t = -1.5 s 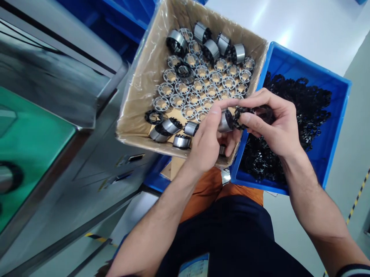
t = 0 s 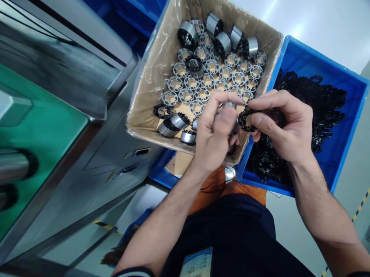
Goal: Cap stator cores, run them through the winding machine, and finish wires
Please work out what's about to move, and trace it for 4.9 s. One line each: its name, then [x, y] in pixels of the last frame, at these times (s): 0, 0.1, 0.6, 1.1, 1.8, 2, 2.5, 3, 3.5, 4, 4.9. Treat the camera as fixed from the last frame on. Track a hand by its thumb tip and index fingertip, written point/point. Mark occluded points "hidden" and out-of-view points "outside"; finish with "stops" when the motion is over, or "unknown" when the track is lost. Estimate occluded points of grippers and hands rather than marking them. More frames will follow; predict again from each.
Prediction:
silver stator core: [227, 115] [229, 110] [236, 119] [231, 118] [231, 106] [231, 106] hidden hidden hidden hidden hidden
black plastic end cap: [234, 113] [233, 112] [228, 115] [223, 118] hidden hidden hidden hidden hidden hidden hidden
black plastic end cap: [247, 120] [256, 119] [243, 120] [242, 117] hidden hidden hidden hidden hidden hidden hidden
silver stator core: hidden hidden hidden hidden hidden [216, 109] [227, 104] [232, 115] [215, 115] [227, 121] [232, 117]
silver stator core: hidden hidden hidden hidden hidden hidden [224, 125] [229, 136] hidden hidden hidden
black plastic end cap: hidden hidden hidden hidden hidden hidden [252, 109] [240, 115] [231, 120] [220, 124] [224, 117]
black plastic end cap: hidden hidden hidden hidden hidden hidden [284, 118] [270, 122] [285, 111] [257, 111] [242, 115]
left hand: [234, 100]/[239, 107] [231, 95]/[238, 95] [238, 101]/[247, 106] [256, 116]/[249, 109] [211, 110]/[217, 107] [217, 108]/[219, 102] [213, 70]/[234, 94] [229, 95]/[244, 111] [225, 93]/[237, 113] [243, 107]/[245, 111] [250, 107]/[247, 109]
right hand: [244, 117]/[247, 104] [247, 113]/[250, 101] [236, 123]/[237, 106] [254, 105]/[242, 102] [263, 128]/[262, 125] [276, 114]/[271, 111] [251, 125]/[251, 100] [233, 132]/[237, 110] [273, 99]/[275, 64] [251, 110]/[247, 98] [249, 105]/[246, 105]

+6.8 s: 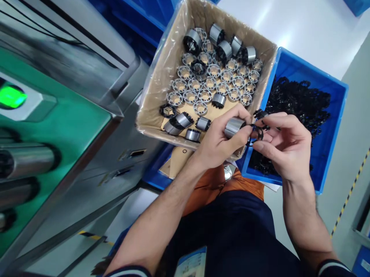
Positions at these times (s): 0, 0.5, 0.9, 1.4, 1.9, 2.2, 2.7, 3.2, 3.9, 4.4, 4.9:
silver stator core: [234, 128] [234, 121] [236, 122] [227, 121] [232, 115] [237, 119] [240, 122] [234, 122] [227, 122] hidden hidden
black plastic end cap: [254, 135] [255, 129] [243, 123] [233, 119] hidden hidden hidden hidden hidden hidden hidden
black plastic end cap: [261, 119] [267, 109] [253, 107] [276, 109] [256, 126] [245, 121] [246, 123] hidden hidden hidden hidden
silver stator core: hidden hidden hidden hidden hidden hidden hidden hidden [209, 103] [244, 114] [236, 128]
black plastic end cap: hidden hidden hidden hidden hidden hidden hidden hidden hidden [281, 138] [257, 135]
black plastic end cap: hidden hidden hidden hidden hidden hidden hidden hidden hidden [296, 123] [281, 130]
left hand: [262, 137]/[247, 132] [238, 106]/[243, 120] [235, 104]/[248, 107] [220, 86]/[238, 112] [233, 91]/[241, 113] [241, 103]/[248, 114] [244, 108]/[251, 115] [245, 117]/[235, 103] [214, 102]/[213, 95] [250, 99]/[245, 109] [258, 142]/[254, 129]
right hand: [247, 147]/[263, 123] [257, 124]/[260, 116] [249, 116]/[243, 117] [258, 120]/[276, 100] [253, 123]/[256, 106] [247, 118]/[245, 111] [251, 118]/[247, 117] [273, 130]/[274, 118] [277, 140]/[272, 137] [275, 131]/[281, 129] [252, 145]/[262, 130]

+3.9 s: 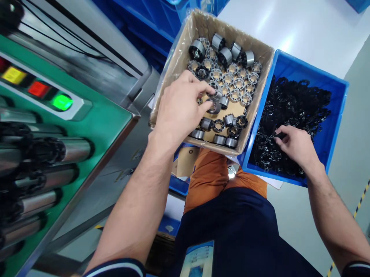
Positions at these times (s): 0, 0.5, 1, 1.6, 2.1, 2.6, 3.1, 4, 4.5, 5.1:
silver stator core: [213, 104] [243, 112] [235, 124] [240, 121] [241, 124] [243, 126] [243, 126] [237, 111] [241, 122] [240, 125]
silver stator core: hidden [238, 133] [237, 135] [236, 137] hidden hidden hidden [232, 129] [233, 134] [234, 140]
black plastic end cap: hidden [278, 134] [254, 130] [247, 122] [249, 124] [251, 127] [250, 127] hidden hidden hidden
black plastic end cap: hidden [291, 120] [276, 125] [264, 118] [264, 119] [266, 122] [266, 122] [258, 128] [249, 122] [249, 126]
left hand: [217, 103]/[216, 97] [248, 99]/[244, 108] [255, 136]/[252, 125] [237, 114]/[249, 106] [242, 117]/[251, 112] [246, 119]/[255, 117] [243, 116]/[254, 117] [232, 97]/[246, 102] [244, 105]/[250, 115] [246, 109]/[254, 114]
right hand: [279, 139]/[274, 136] [273, 128]/[278, 125] [250, 139]/[259, 126] [236, 135]/[249, 119] [238, 135]/[249, 117] [239, 139]/[251, 120] [239, 138]/[250, 119] [243, 144]/[256, 122] [240, 130]/[249, 116] [239, 137]/[247, 120]

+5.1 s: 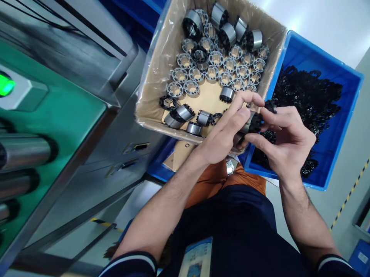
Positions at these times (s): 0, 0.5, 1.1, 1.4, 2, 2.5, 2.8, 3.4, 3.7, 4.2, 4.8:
silver stator core: [247, 122] [222, 109] [214, 100] stops
silver stator core: [238, 139] [238, 124] [237, 109] [235, 110] [241, 116] [243, 121] [245, 115] [251, 123] [253, 122] [251, 109] [250, 119]
black plastic end cap: [256, 123] [230, 110] hidden hidden hidden hidden hidden hidden hidden hidden hidden
black plastic end cap: hidden hidden hidden hidden [288, 136] [252, 122] [252, 118] [257, 123] hidden hidden hidden
black plastic end cap: hidden hidden hidden hidden hidden [261, 126] [262, 123] [269, 123] [269, 126] [268, 126] [257, 119]
left hand: [255, 101]/[262, 108] [246, 115]/[236, 100] [250, 109]/[243, 97] [245, 92]/[246, 97] [247, 81]/[259, 108] [249, 99]/[255, 115] [244, 92]/[254, 114] [258, 108]/[262, 115] [261, 117]/[268, 112] [258, 91]/[263, 100] [259, 107]/[262, 117]
right hand: [245, 137]/[254, 115] [273, 125]/[273, 113] [264, 150]/[262, 151] [265, 153]/[265, 149] [276, 142]/[276, 133] [245, 133]/[254, 110] [245, 133]/[259, 107] [252, 129]/[267, 107] [251, 132]/[263, 108] [252, 138]/[272, 122] [249, 132]/[252, 121]

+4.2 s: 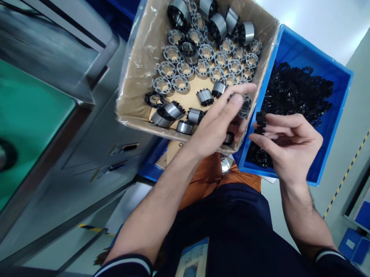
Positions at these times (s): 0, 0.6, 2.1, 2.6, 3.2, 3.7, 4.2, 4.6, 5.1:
silver stator core: [242, 105] [242, 117] hidden [201, 101] stops
black plastic end cap: [261, 123] [249, 116] hidden hidden hidden hidden hidden hidden hidden
silver stator core: hidden hidden [231, 84] [239, 112] [242, 121] [242, 125] [227, 117] [236, 112] [243, 117]
silver stator core: hidden hidden [236, 107] [235, 119] [234, 139] hidden hidden hidden [232, 136]
black plastic end cap: hidden hidden hidden [279, 130] [255, 127] [250, 128] [232, 112] hidden hidden
black plastic end cap: hidden hidden hidden hidden hidden hidden [269, 130] [264, 125] [251, 118]
black plastic end cap: hidden hidden hidden [278, 144] [264, 141] [264, 138] [290, 152] [285, 154] [274, 148]
left hand: [249, 86]/[255, 96] [251, 103]/[255, 114] [238, 100]/[238, 91] [258, 105]/[254, 112] [262, 87]/[261, 99] [245, 109]/[259, 115] [221, 82]/[232, 111] [248, 95]/[250, 110] [246, 103]/[252, 111]
right hand: [244, 136]/[264, 120] [241, 130]/[244, 118] [265, 153]/[258, 149] [265, 144]/[279, 119] [257, 129]/[257, 119] [257, 128]/[249, 126] [267, 132]/[286, 131] [250, 138]/[271, 132] [245, 135]/[252, 119]

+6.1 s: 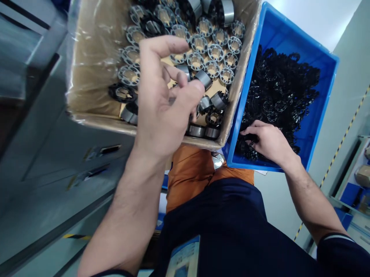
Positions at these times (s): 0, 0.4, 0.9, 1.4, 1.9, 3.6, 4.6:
silver stator core: [175, 99] [214, 98] [222, 113] [220, 110] [223, 113] hidden hidden
black plastic end cap: hidden hidden [266, 130] [234, 111] [235, 115] hidden hidden
left hand: [206, 90]/[189, 58] [224, 81]/[218, 83] [218, 88]/[235, 117] [218, 98]/[244, 82] [226, 105]/[242, 95] [198, 98]/[185, 89] [181, 57]/[168, 48]
right hand: [251, 141]/[240, 135] [249, 151]/[236, 147] [253, 133]/[259, 121] [227, 127]/[236, 103] [227, 129]/[233, 112] [250, 141]/[245, 126] [283, 135]/[289, 128]

